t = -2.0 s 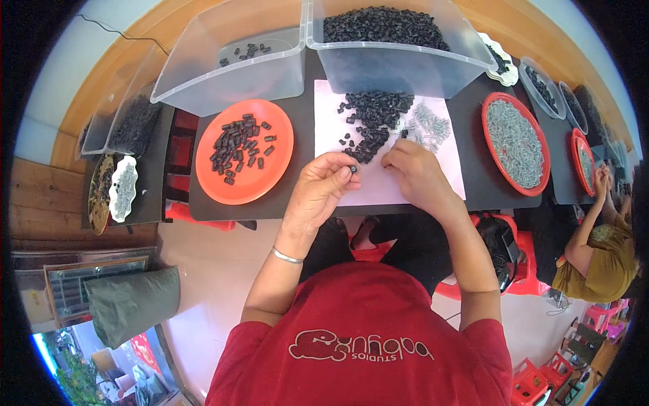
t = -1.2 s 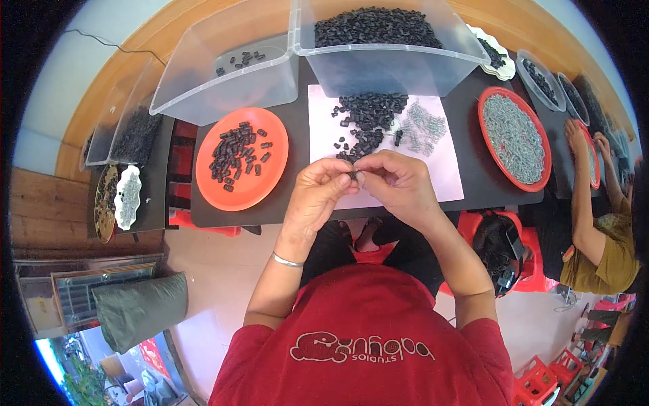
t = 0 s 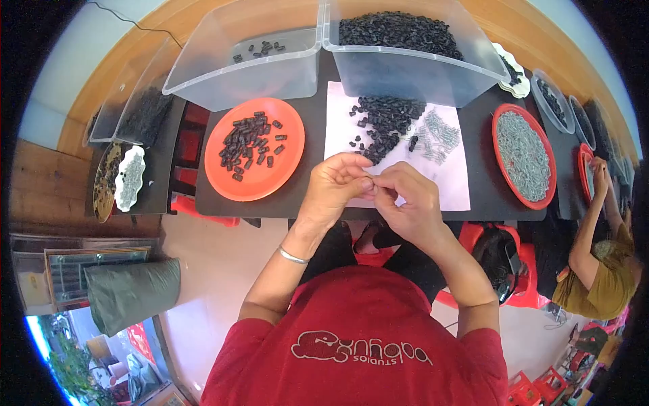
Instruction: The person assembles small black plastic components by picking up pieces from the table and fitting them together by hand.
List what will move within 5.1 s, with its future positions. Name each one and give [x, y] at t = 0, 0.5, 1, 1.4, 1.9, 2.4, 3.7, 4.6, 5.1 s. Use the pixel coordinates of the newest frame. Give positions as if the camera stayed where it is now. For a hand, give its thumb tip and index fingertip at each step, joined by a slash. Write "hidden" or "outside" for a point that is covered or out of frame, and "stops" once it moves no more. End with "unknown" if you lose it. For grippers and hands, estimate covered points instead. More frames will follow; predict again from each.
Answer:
small black plastic part: hidden hidden hidden hidden hidden hidden hidden [365, 150] [370, 174]
left hand: [368, 181]/[367, 161] [372, 184]/[372, 165] [379, 196]/[379, 172] [379, 198]/[380, 175] [269, 144]/[264, 136] [366, 169]/[368, 145] [365, 155]/[366, 140] [360, 150]/[363, 143] [361, 173]/[368, 166]
right hand: [379, 188]/[380, 183] [383, 192]/[379, 184] [383, 205]/[368, 187] [379, 206]/[373, 189] [430, 188]/[429, 181] [447, 174]/[447, 166] [434, 177]/[428, 163] [399, 180]/[398, 174] [384, 182]/[385, 178]

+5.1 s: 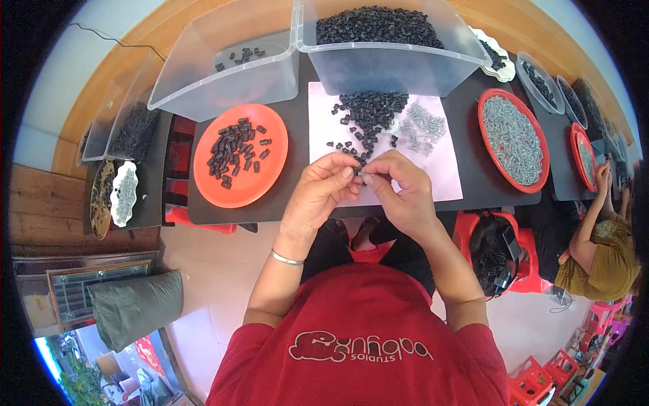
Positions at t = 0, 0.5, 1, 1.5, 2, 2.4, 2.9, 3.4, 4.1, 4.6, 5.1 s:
left hand: [346, 171]/[354, 164] [368, 223]/[369, 217] [369, 232]/[372, 226] [338, 176]/[348, 169] [336, 176]/[345, 168] [342, 177]/[347, 170] [351, 179]/[354, 172] [358, 183]/[356, 179] [369, 199]/[364, 188] [366, 207]/[362, 174] [366, 210]/[366, 177]
right hand: [370, 178]/[371, 174] [383, 228]/[384, 222] [380, 233]/[384, 221] [380, 191]/[366, 180] [374, 183]/[368, 175] [366, 180]/[361, 171] [368, 179]/[364, 174] [367, 182]/[365, 178] [375, 201]/[363, 191] [369, 207]/[357, 201] [366, 212]/[364, 206]

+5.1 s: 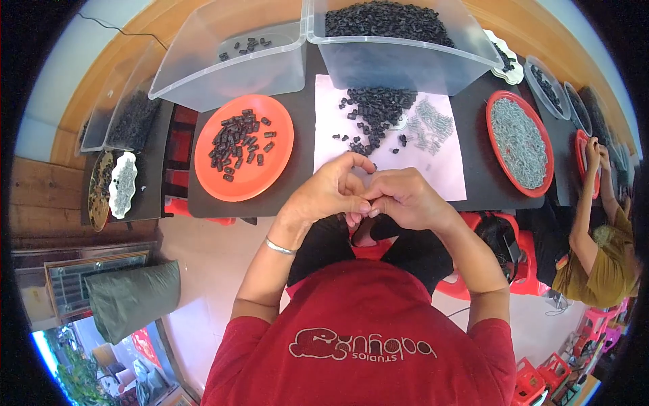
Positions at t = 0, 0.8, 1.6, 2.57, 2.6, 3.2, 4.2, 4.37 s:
small black plastic part: hidden hidden [367, 191] hidden hidden [357, 168] [354, 158] [352, 162]
left hand: [371, 207]/[372, 174] [367, 195]/[365, 166] [364, 184]/[364, 160] [363, 183]/[360, 156] [363, 184]/[360, 155] [351, 165]/[357, 155] [346, 160]/[350, 154] [343, 160]/[347, 155]
right hand: [371, 209]/[369, 203] [370, 205]/[363, 194] [368, 200]/[362, 182] [362, 194]/[360, 183] [363, 194]/[359, 183] [362, 177]/[363, 164] [362, 164]/[362, 156] [361, 166]/[362, 160]

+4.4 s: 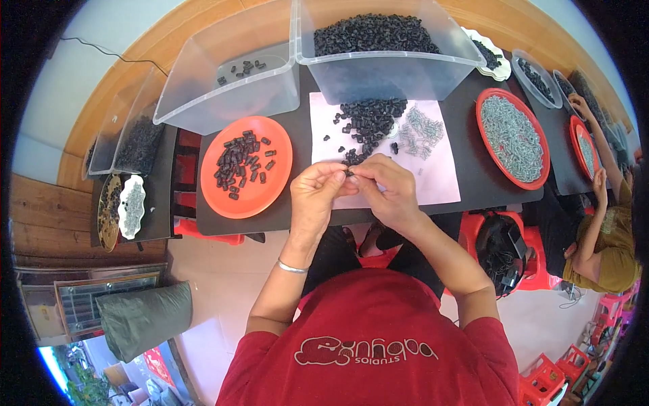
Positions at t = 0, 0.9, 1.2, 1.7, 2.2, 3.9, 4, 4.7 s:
small black plastic part: [349, 174] [350, 177] [358, 183] [364, 188] [358, 182] [356, 181] stops
left hand: [341, 173]/[344, 167] [341, 179]/[343, 172] [350, 184]/[352, 178] [358, 186]/[345, 161] [353, 183]/[350, 170] [349, 179]/[350, 176] [348, 178]/[350, 175] [343, 176]/[346, 172]
right hand: [357, 177]/[358, 171] [359, 181]/[360, 175] [365, 186]/[363, 177] [368, 198]/[350, 182] [366, 190]/[357, 174] [366, 185]/[363, 178] [365, 185]/[362, 177] [357, 184]/[355, 175]

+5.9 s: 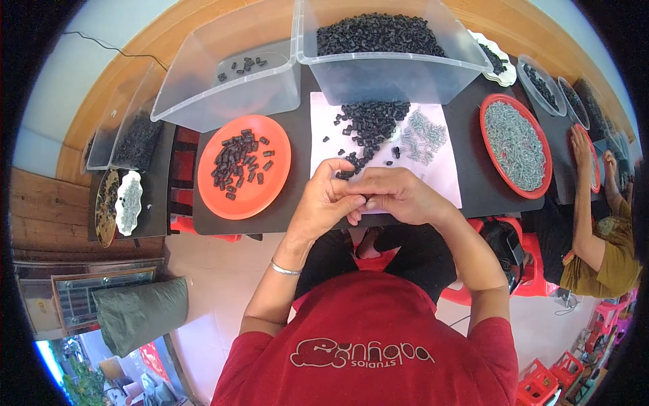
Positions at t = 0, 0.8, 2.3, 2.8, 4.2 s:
left hand: [361, 197]/[351, 168] [347, 183]/[349, 180] [352, 185]/[354, 183] [356, 187]/[357, 186] [359, 189]/[358, 187]
right hand: [368, 207]/[349, 192] [364, 191]/[360, 183] [365, 190]/[366, 184] [371, 191]/[372, 187] [375, 195]/[375, 189]

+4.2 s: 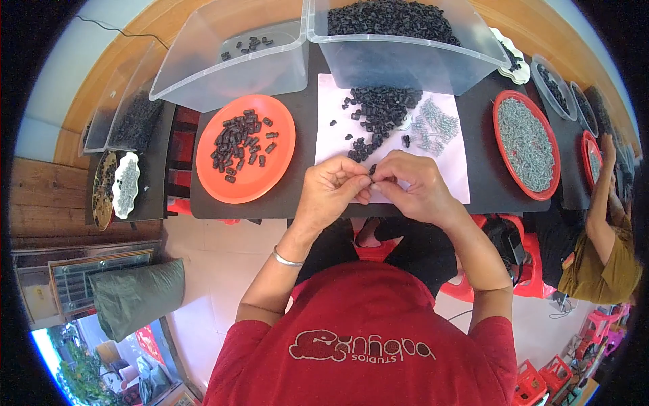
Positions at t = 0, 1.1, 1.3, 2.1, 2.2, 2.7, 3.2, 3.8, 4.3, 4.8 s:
small black plastic part: [371, 181] [367, 178] [368, 175] [356, 162] [355, 162] [350, 161] [348, 165] [326, 152] [342, 159] [350, 161]
small metal spring: hidden hidden hidden hidden hidden [386, 173] [370, 169] [353, 157] [348, 158] hidden
left hand: [365, 177]/[365, 175] [363, 172]/[363, 162] [362, 170]/[362, 161] [349, 160]/[354, 157] [349, 160]/[353, 158] [340, 158]/[349, 156] [338, 161]/[347, 159] [316, 149]/[327, 151] [330, 156]/[338, 154] [340, 160]/[345, 157]
right hand: [382, 185]/[382, 179] [377, 187]/[365, 173] [372, 184]/[361, 166] [396, 175]/[389, 169] [399, 178]/[390, 172] [396, 173]/[394, 166] [379, 173]/[374, 166] [358, 164]/[356, 156] [353, 161]/[351, 156] [358, 162]/[358, 158]

